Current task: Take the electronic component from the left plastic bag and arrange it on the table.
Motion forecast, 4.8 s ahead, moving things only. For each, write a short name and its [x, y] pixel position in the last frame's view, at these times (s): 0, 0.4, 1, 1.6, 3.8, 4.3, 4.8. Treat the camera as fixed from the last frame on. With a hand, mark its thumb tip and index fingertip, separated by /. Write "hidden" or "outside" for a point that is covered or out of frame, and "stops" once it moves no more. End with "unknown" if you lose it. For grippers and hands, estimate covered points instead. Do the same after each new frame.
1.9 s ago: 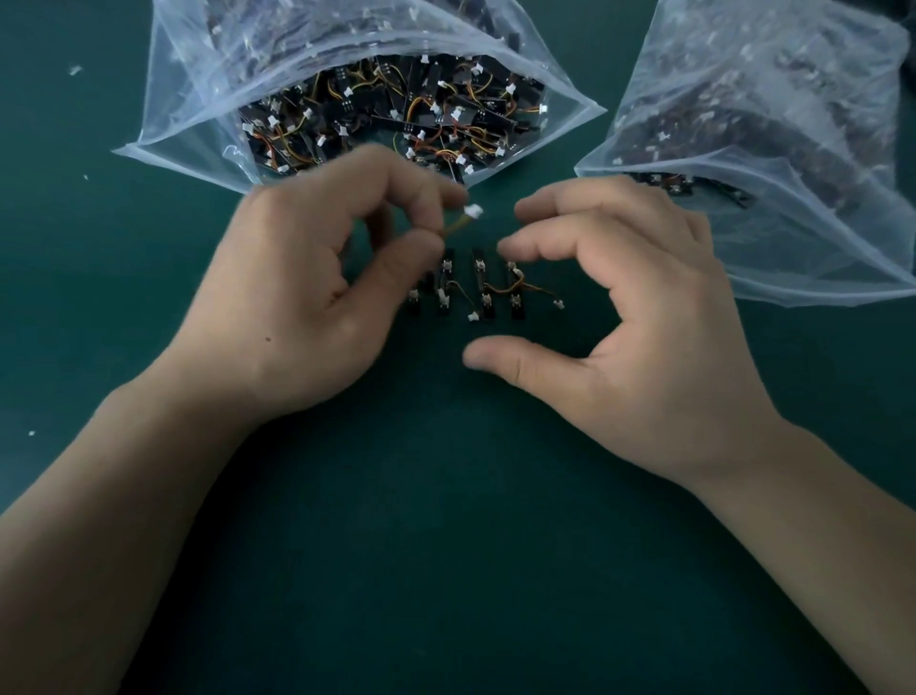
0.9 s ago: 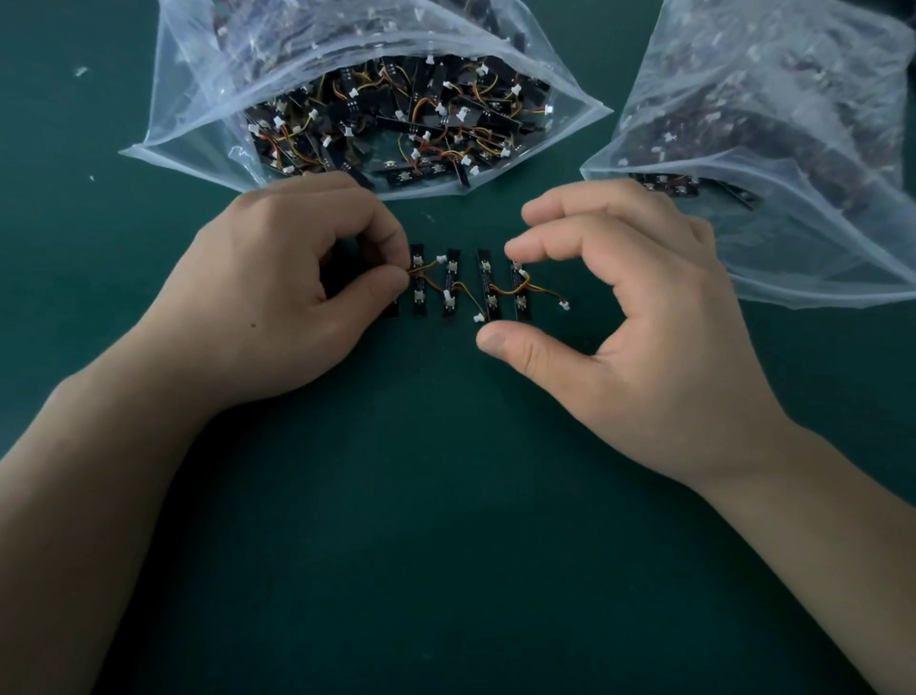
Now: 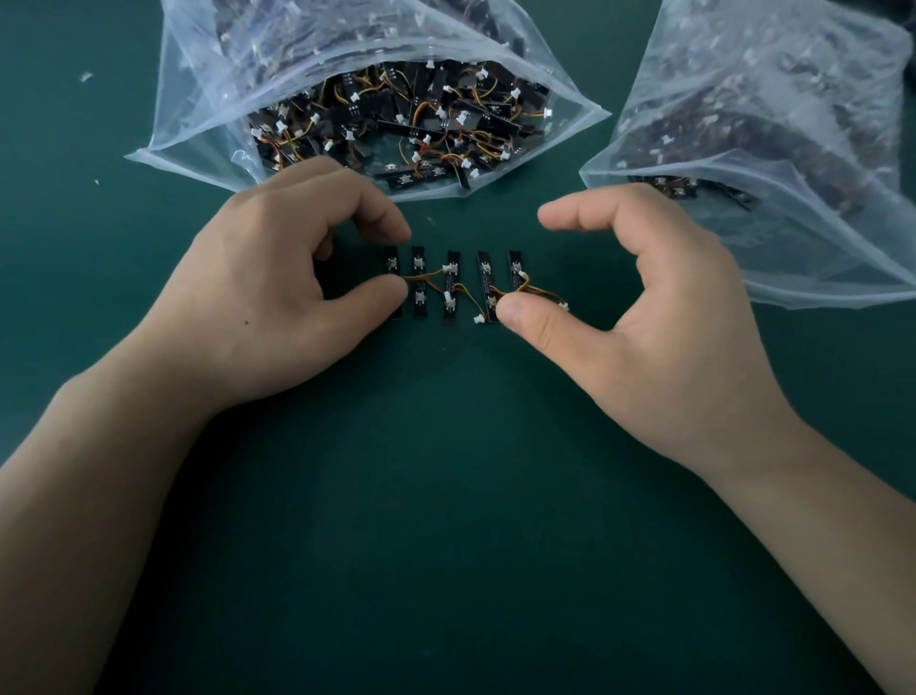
black circuit strip with orange wire: hidden hidden hidden hidden [464, 423] [495, 425] [517, 410]
left hand: [398, 283]/[402, 239] [386, 263]/[399, 231] [363, 199]/[345, 154] [314, 207]/[349, 158] unknown
right hand: [508, 298]/[545, 225] [509, 298]/[542, 229] [514, 295]/[539, 227] [521, 295]/[538, 233] [591, 242]/[533, 293] [463, 442]/[488, 416] [493, 410]/[489, 407]

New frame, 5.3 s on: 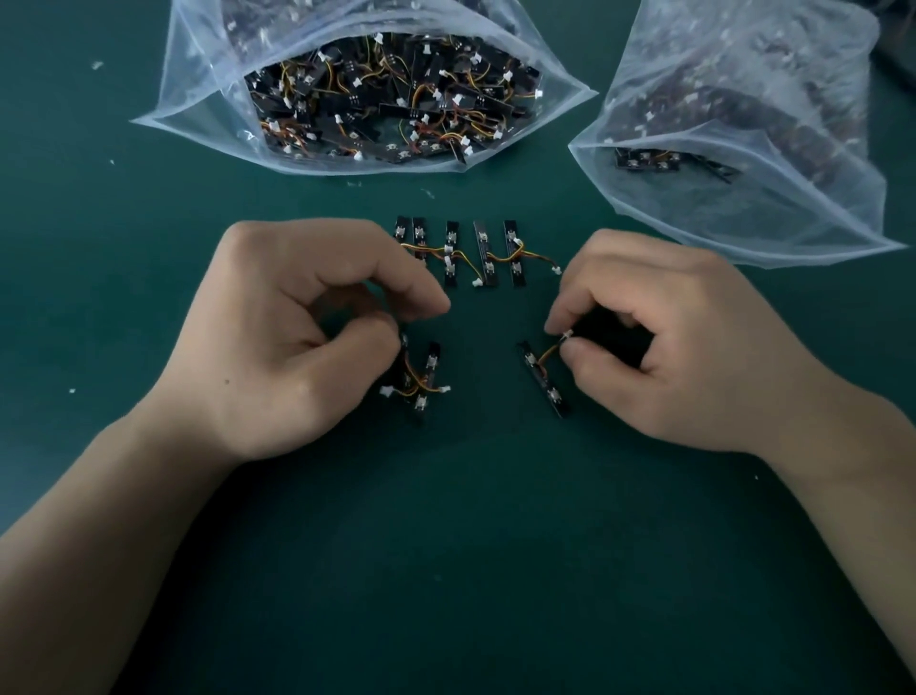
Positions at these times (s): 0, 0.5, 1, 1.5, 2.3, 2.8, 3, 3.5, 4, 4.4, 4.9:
black circuit strip with orange wire: [544, 380] [531, 350] [532, 337] [537, 323] [529, 325] [531, 337] stops
black circuit strip with orange wire: [426, 381] [423, 385] [427, 383] [486, 346] [491, 335] [489, 338] [488, 339] [486, 348] [491, 345] [493, 340] [502, 334]
black circuit strip with orange wire: [399, 358] [400, 359] [410, 374] [470, 344] [475, 329] [470, 335] [469, 336] [462, 339] [471, 333] stops
left hand: [367, 321]/[435, 307] [396, 347]/[433, 348] [454, 431]/[451, 359] [530, 378]/[500, 334] [495, 371]/[495, 287] [493, 370]/[482, 321] [488, 372]/[478, 322] [483, 369]/[471, 321] [488, 355]/[480, 312] [486, 353]/[490, 301] [485, 354]/[470, 318]
right hand: [572, 342]/[557, 335] [533, 363]/[522, 327] [530, 366]/[520, 306] [531, 351]/[525, 293] [523, 355]/[523, 297] [504, 374]/[505, 314] [503, 367]/[495, 310] [498, 377]/[493, 328] [497, 367]/[499, 328] [495, 365]/[506, 334] [497, 355]/[500, 336]

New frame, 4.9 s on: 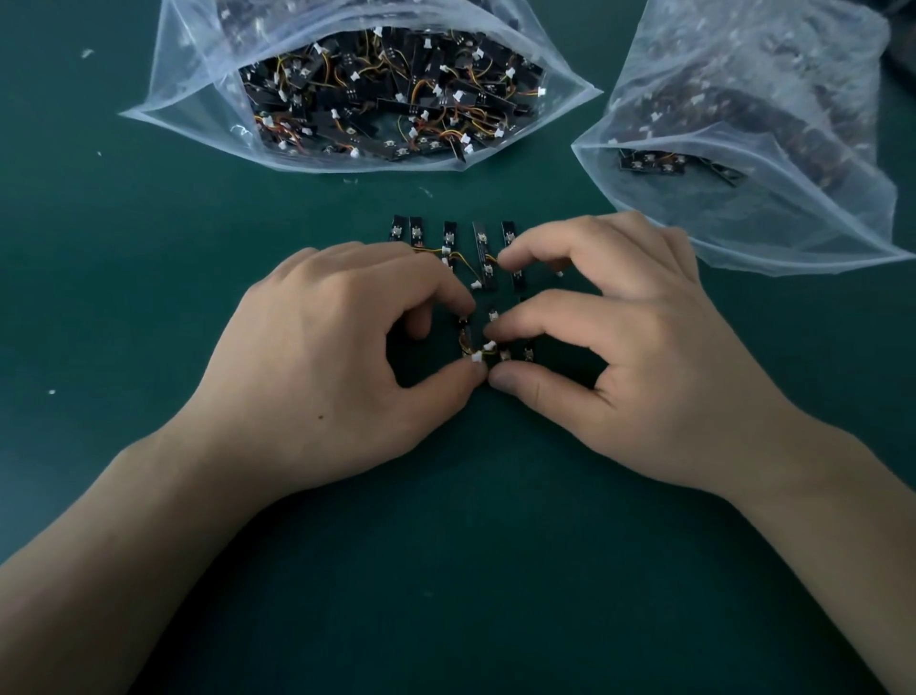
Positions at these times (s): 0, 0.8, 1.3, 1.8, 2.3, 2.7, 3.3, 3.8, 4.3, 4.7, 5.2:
black circuit strip with orange wire: [528, 347] [528, 347] [528, 347] [529, 319] stops
black circuit strip with orange wire: [465, 335] [464, 336] [460, 335] [457, 341] [457, 341] [456, 340] [448, 333] [446, 333] [448, 328] [447, 327] [457, 328]
left hand: [482, 360]/[467, 322] [482, 362]/[490, 321] [480, 363]/[483, 319] [475, 374]/[480, 329] [475, 371]/[488, 320] [471, 371]/[484, 324] [453, 370]/[476, 302] [457, 366]/[470, 319] [407, 337]/[423, 306] [415, 361]/[418, 361] [426, 360]/[430, 359]
right hand: [494, 361]/[498, 341] [497, 348]/[496, 325] [499, 346]/[494, 323] [520, 350]/[536, 302] [516, 354]/[532, 301] [508, 358]/[514, 335] [499, 356]/[515, 331] [498, 354]/[510, 327] [554, 301]/[563, 289] [539, 321]/[544, 313] [542, 322]/[543, 312]

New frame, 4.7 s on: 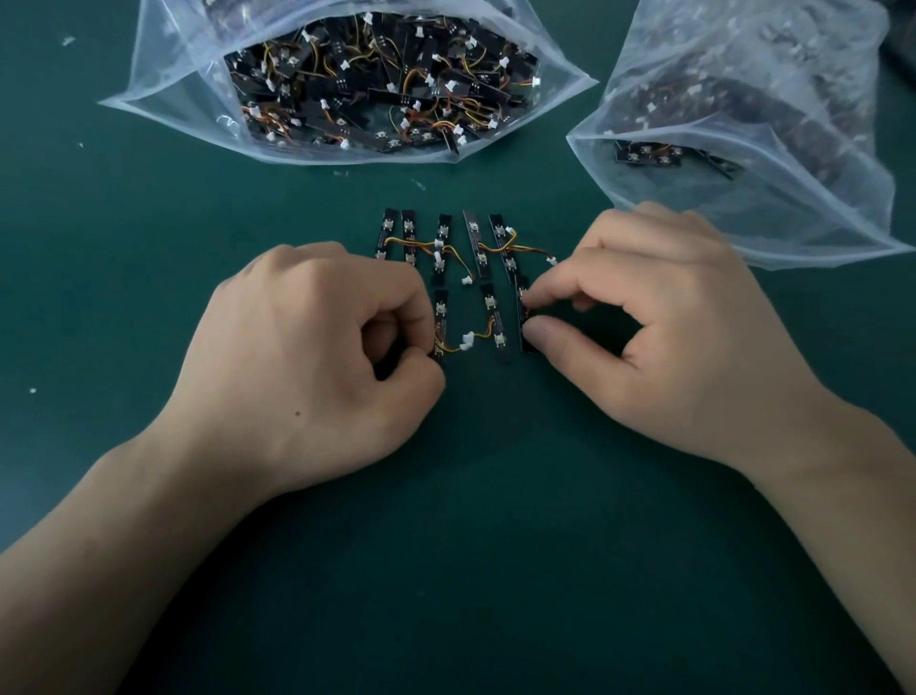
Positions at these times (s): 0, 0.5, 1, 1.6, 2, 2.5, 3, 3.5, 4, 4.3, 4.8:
black circuit strip with orange wire: hidden hidden hidden hidden hidden hidden hidden hidden [572, 210] [573, 210] [440, 114]
left hand: [406, 358]/[409, 357] [417, 356]/[421, 355] [417, 358]/[426, 361] [364, 132]/[383, 144] [348, 141]/[383, 130] [349, 149]/[374, 132] [344, 121]/[369, 94] [363, 126]/[389, 98] [539, 243]/[548, 195] [544, 236]/[551, 183] [435, 157]/[445, 96]
right hand: [533, 316]/[538, 308] [536, 317]/[537, 307] [545, 301]/[550, 308] [542, 299]/[542, 312] [539, 300]/[542, 314] [540, 303]/[539, 314] [538, 304]/[537, 315] [539, 303]/[538, 314] [558, 254]/[587, 265] [569, 262]/[584, 272] [577, 260]/[589, 180]

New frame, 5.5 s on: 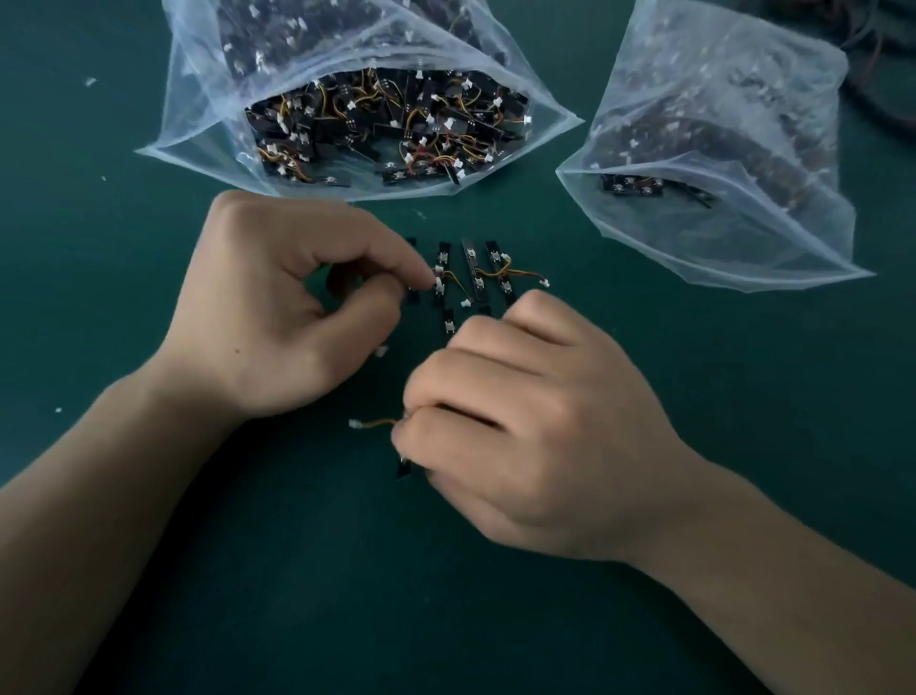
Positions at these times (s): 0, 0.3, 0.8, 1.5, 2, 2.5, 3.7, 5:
black circuit strip with orange wire: [405, 451] [434, 441] [430, 397] [433, 379] [433, 373] [418, 341] [423, 333] [412, 340]
black circuit strip with orange wire: [358, 287] [362, 307] [368, 339] [368, 338] [366, 333] [370, 356] [362, 340] [357, 344]
left hand: [375, 273]/[424, 279] [367, 318]/[375, 351] [348, 348]/[400, 342] [350, 341]/[375, 346] [342, 353]/[375, 342] [356, 347]/[367, 319] [349, 352]/[391, 284] [345, 325]/[390, 266]
right hand: [439, 381]/[439, 422] [475, 399]/[469, 424] [470, 381]/[466, 392] [473, 388]/[467, 400] [449, 423]/[451, 416] [444, 419]/[452, 384] [443, 423]/[440, 385] [606, 267]/[576, 256]

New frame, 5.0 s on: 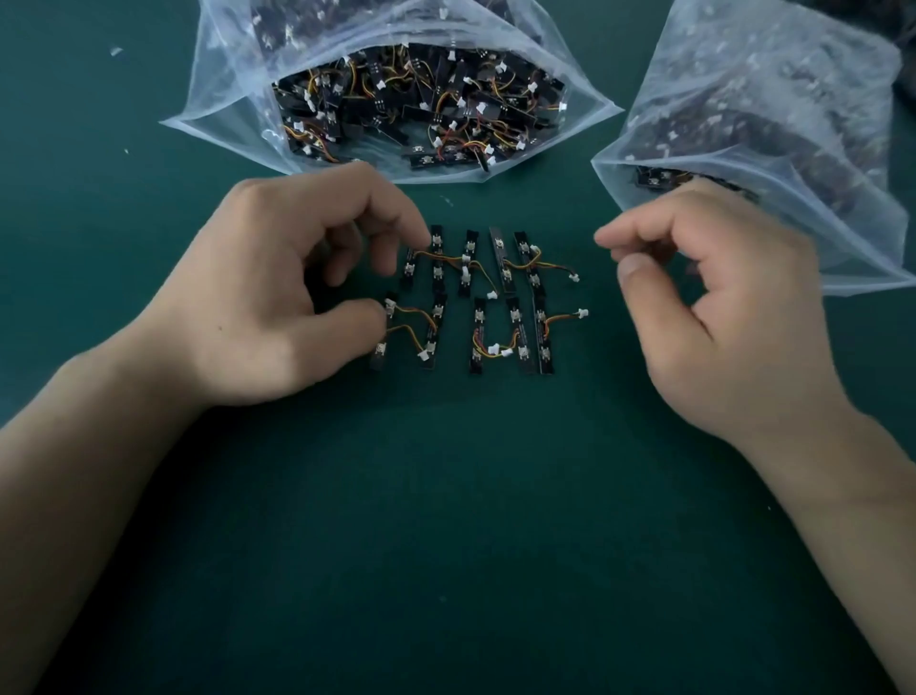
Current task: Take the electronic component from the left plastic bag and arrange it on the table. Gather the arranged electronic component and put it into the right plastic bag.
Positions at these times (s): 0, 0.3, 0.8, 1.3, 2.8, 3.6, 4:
black circuit strip with orange wire: [412, 261] [412, 261] [412, 261] [412, 261] [495, 261] [574, 258] [602, 311]
black circuit strip with orange wire: [437, 259] [437, 259] [437, 259] [437, 259] [501, 266] [579, 267] [610, 320]
black circuit strip with orange wire: [468, 262] [468, 262] [468, 262] [468, 262] [514, 269] [590, 276] [626, 328]
black circuit strip with orange wire: [502, 261] [502, 261] [502, 261] [502, 261] [529, 264] hidden hidden
left hand: [367, 312]/[417, 252] [343, 253]/[384, 225] [331, 240]/[358, 218] [334, 240]/[360, 222] [398, 256]/[494, 252] [406, 258]/[468, 237] [346, 308]/[400, 257]
right hand: [640, 263]/[610, 250] [626, 249]/[587, 249] [627, 257]/[579, 267] [624, 259]/[577, 267] [566, 282]/[560, 224] [610, 256]/[574, 243] [656, 294]/[612, 300]

